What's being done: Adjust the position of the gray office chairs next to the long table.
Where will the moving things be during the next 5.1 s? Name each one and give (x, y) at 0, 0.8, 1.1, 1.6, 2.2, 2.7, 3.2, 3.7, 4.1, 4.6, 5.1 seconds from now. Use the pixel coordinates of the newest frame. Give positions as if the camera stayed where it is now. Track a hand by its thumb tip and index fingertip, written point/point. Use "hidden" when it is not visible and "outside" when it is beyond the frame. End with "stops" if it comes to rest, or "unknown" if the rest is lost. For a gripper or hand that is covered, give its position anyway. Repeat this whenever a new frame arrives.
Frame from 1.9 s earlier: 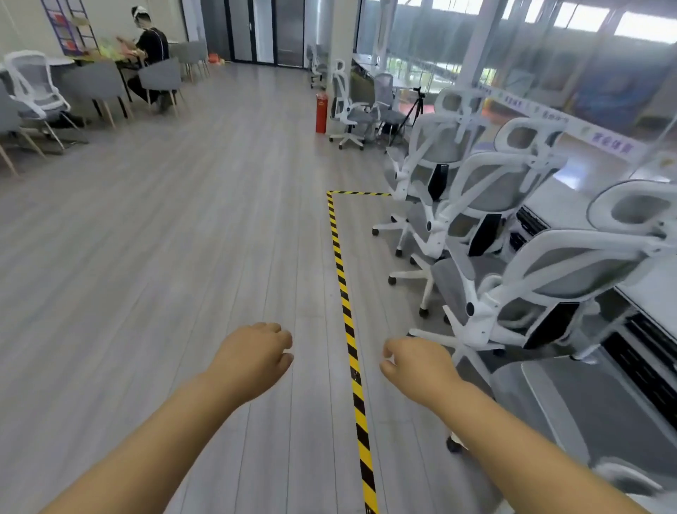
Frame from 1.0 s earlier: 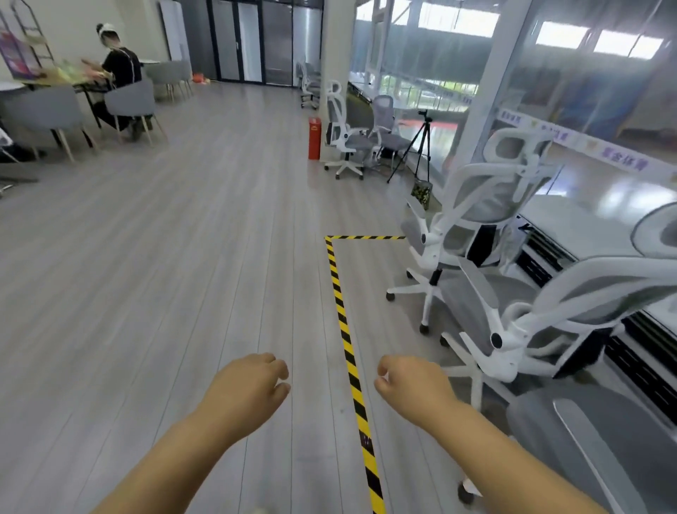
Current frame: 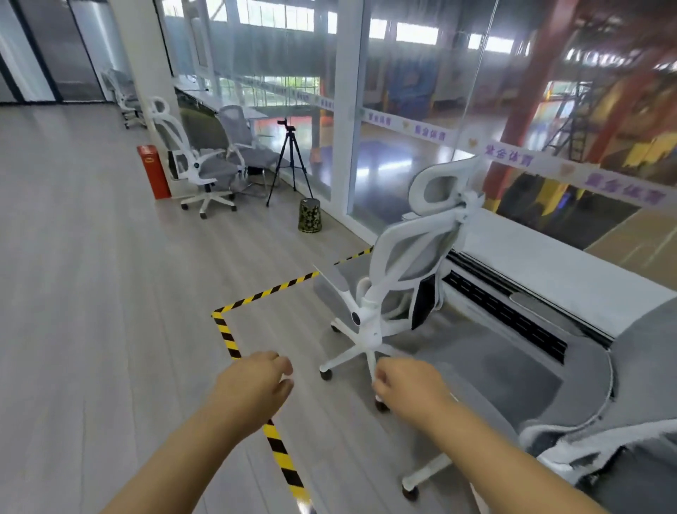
gray office chair with white frame: (394, 278) (396, 282) (407, 286) (402, 285) (378, 276) (368, 271) (362, 271) (362, 275) (363, 270) (389, 304) (389, 304)
left hand: (293, 366)/(296, 358) (357, 236)/(360, 226) (398, 223)/(405, 215) (377, 216)/(381, 214) (299, 198)/(308, 193) (304, 192)/(309, 179) (309, 192)/(314, 173) (307, 187)/(312, 172) (301, 179)/(308, 164) (321, 174)/(328, 166) (372, 251)/(381, 243)
right hand: (380, 379)/(386, 385) (398, 235)/(398, 242) (424, 230)/(424, 236) (434, 211)/(433, 218) (372, 190)/(374, 192) (347, 193)/(359, 192) (344, 200)/(357, 196) (337, 197)/(351, 195) (335, 198)/(350, 190) (337, 213)/(350, 208) (386, 297)/(402, 299)

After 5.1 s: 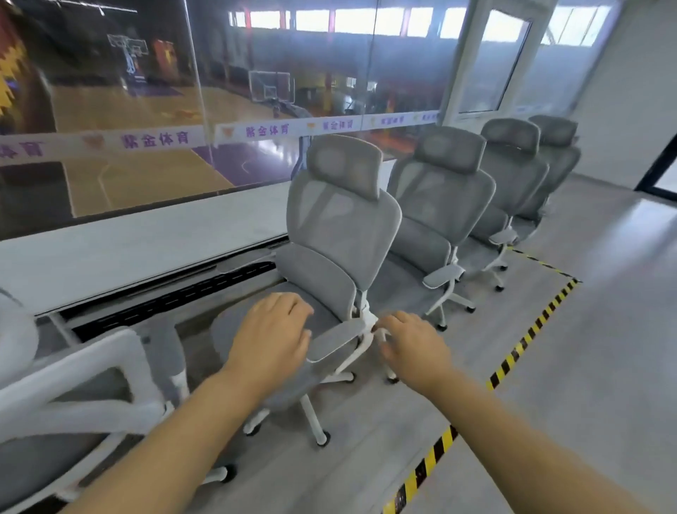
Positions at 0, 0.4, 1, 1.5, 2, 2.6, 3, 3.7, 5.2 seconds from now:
gray office chair with white frame: (319, 276) (319, 276) (319, 276) (323, 258) (327, 282) (323, 297) (312, 310) (308, 313) (309, 317)
left hand: (303, 342)/(306, 321) (396, 294)/(398, 289) (415, 222)/(415, 212) (407, 205)/(403, 190) (406, 244)/(400, 218) (371, 288)/(371, 247) (320, 307)/(321, 275) (310, 290)/(290, 277) (319, 287)/(301, 276)
right hand: (381, 338)/(377, 324) (451, 298)/(445, 291) (446, 225)/(441, 220) (441, 210)/(436, 207) (432, 215)/(424, 212) (408, 212)/(402, 194) (377, 225)/(379, 205) (374, 234)/(377, 239) (380, 235)/(382, 239)

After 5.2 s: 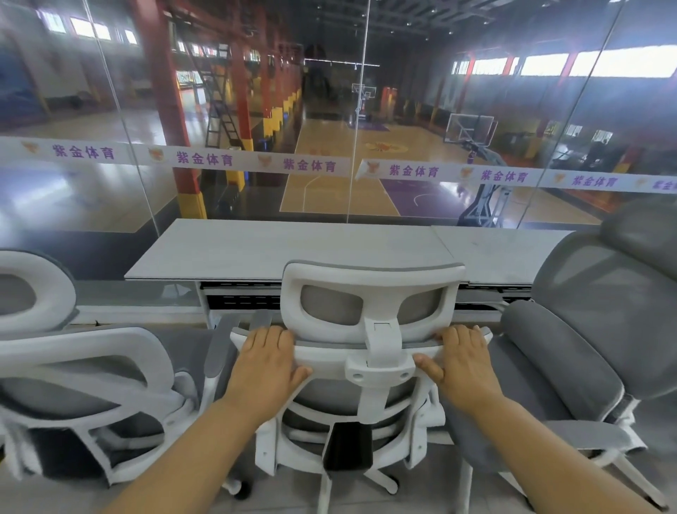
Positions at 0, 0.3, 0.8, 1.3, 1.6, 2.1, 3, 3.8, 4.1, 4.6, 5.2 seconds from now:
gray office chair with white frame: (360, 387) (359, 389) (356, 389) (355, 391) (358, 391) (338, 376) stops
gray office chair with white frame: (577, 350) (577, 350) (577, 350) (577, 350) (577, 350) (577, 350) (577, 350) (577, 350) (574, 333) (585, 367) (588, 371)
left hand: (307, 375)/(288, 352) (306, 374)/(288, 350) (306, 378)/(286, 354) (306, 381)/(285, 357) (307, 378)/(290, 353) (381, 362)/(380, 340) outside outside outside outside outside
right hand: (417, 345)/(438, 347) (415, 356)/(421, 346) (419, 363)/(422, 350) (420, 362)/(423, 351) (421, 362)/(424, 347) (462, 380)/(461, 347) outside outside outside outside outside

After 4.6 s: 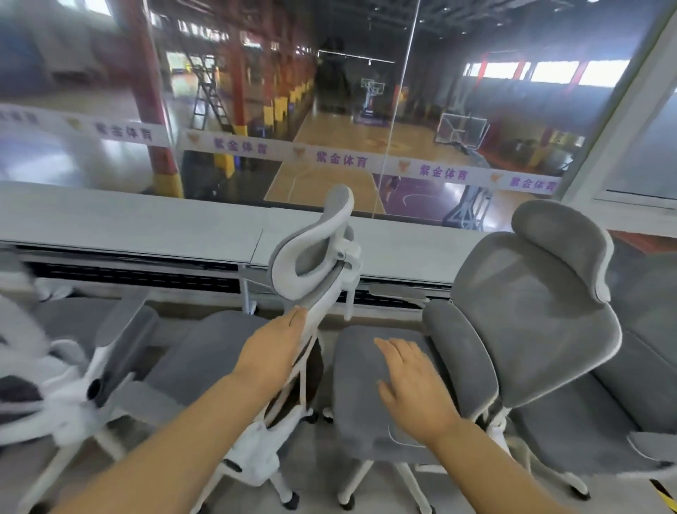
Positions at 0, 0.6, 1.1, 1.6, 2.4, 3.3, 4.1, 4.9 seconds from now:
gray office chair with white frame: (53, 366) (53, 366) (53, 366) (53, 366) outside outside outside outside
gray office chair with white frame: (270, 355) (266, 359) (250, 359) (234, 369) (218, 361) (221, 360) (229, 358) (265, 355)
left hand: (282, 343)/(304, 298) (170, 390)/(210, 340) (85, 395)/(132, 337) (24, 363)/(68, 322) outside outside (58, 328)/(60, 300) (68, 330)/(82, 292)
right hand: (381, 392)/(376, 346) (322, 362)/(315, 322) (256, 325)/(277, 289) (172, 326)/(217, 310) (116, 322)/(187, 318) (117, 317)/(189, 317) (113, 317)/(190, 312) (139, 340)/(197, 317)

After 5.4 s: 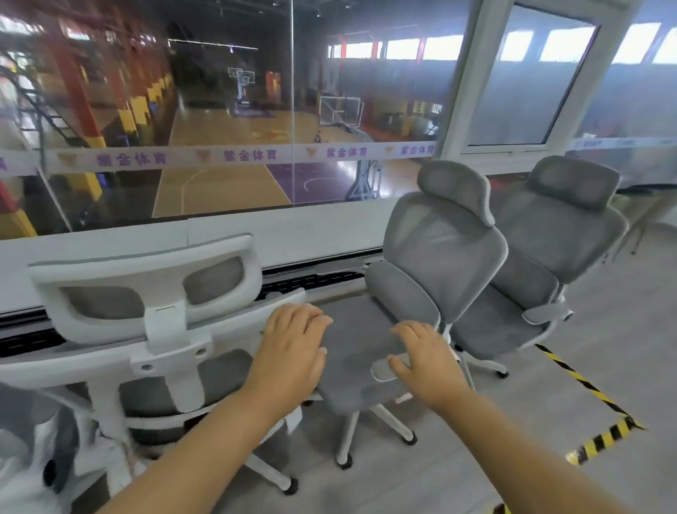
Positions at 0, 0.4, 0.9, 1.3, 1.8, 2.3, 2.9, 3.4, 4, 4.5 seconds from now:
gray office chair with white frame: (418, 286) (418, 286) (418, 286) (420, 270) (424, 280) (438, 293) (441, 303) (435, 317) (422, 322) (410, 317)
left hand: (318, 349)/(326, 321) (493, 354)/(502, 327) (528, 293)/(530, 271) (528, 249)/(517, 227) (515, 244)/(510, 220) (531, 259)/(526, 230) (526, 285)/(525, 257) (486, 322)/(491, 290) (464, 313)/(450, 292) (439, 298)/(426, 283)
right hand: (391, 357)/(391, 335) (568, 354)/(559, 333) (591, 299)/(581, 285) (558, 253)/(551, 244) (543, 235)/(534, 228) (543, 234)/(534, 226) (537, 222)/(540, 202) (534, 254)/(538, 223) (518, 278)/(516, 239) (496, 275)/(493, 243)

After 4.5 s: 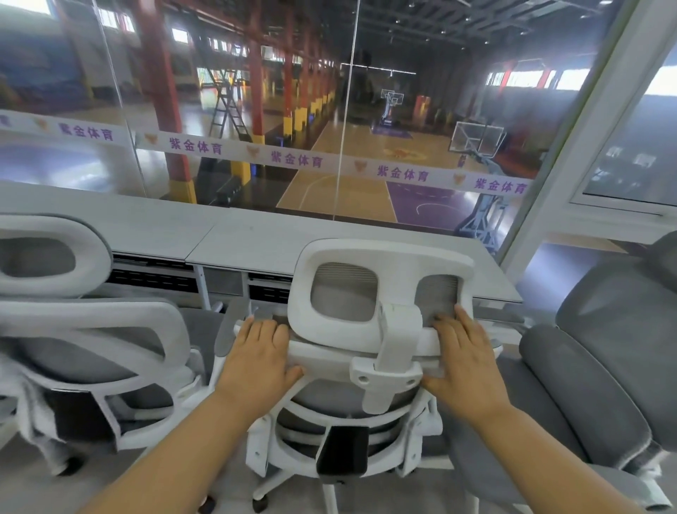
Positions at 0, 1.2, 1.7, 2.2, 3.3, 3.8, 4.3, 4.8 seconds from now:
gray office chair with white frame: (354, 387) (353, 376) (347, 376) (345, 376) (331, 373) stops
gray office chair with white frame: (598, 382) (598, 382) (598, 382) (598, 382) (598, 382) (598, 382) (598, 382) (609, 356)
left hand: (297, 377)/(279, 348) (294, 366)/(277, 335) (295, 359)/(278, 330) (309, 344)/(281, 314) (423, 376)/(437, 359) outside outside outside
right hand: (418, 380)/(431, 329) (411, 364)/(428, 317) (419, 363)/(430, 312) (430, 361)/(457, 320) (560, 444)/(563, 399) outside outside outside

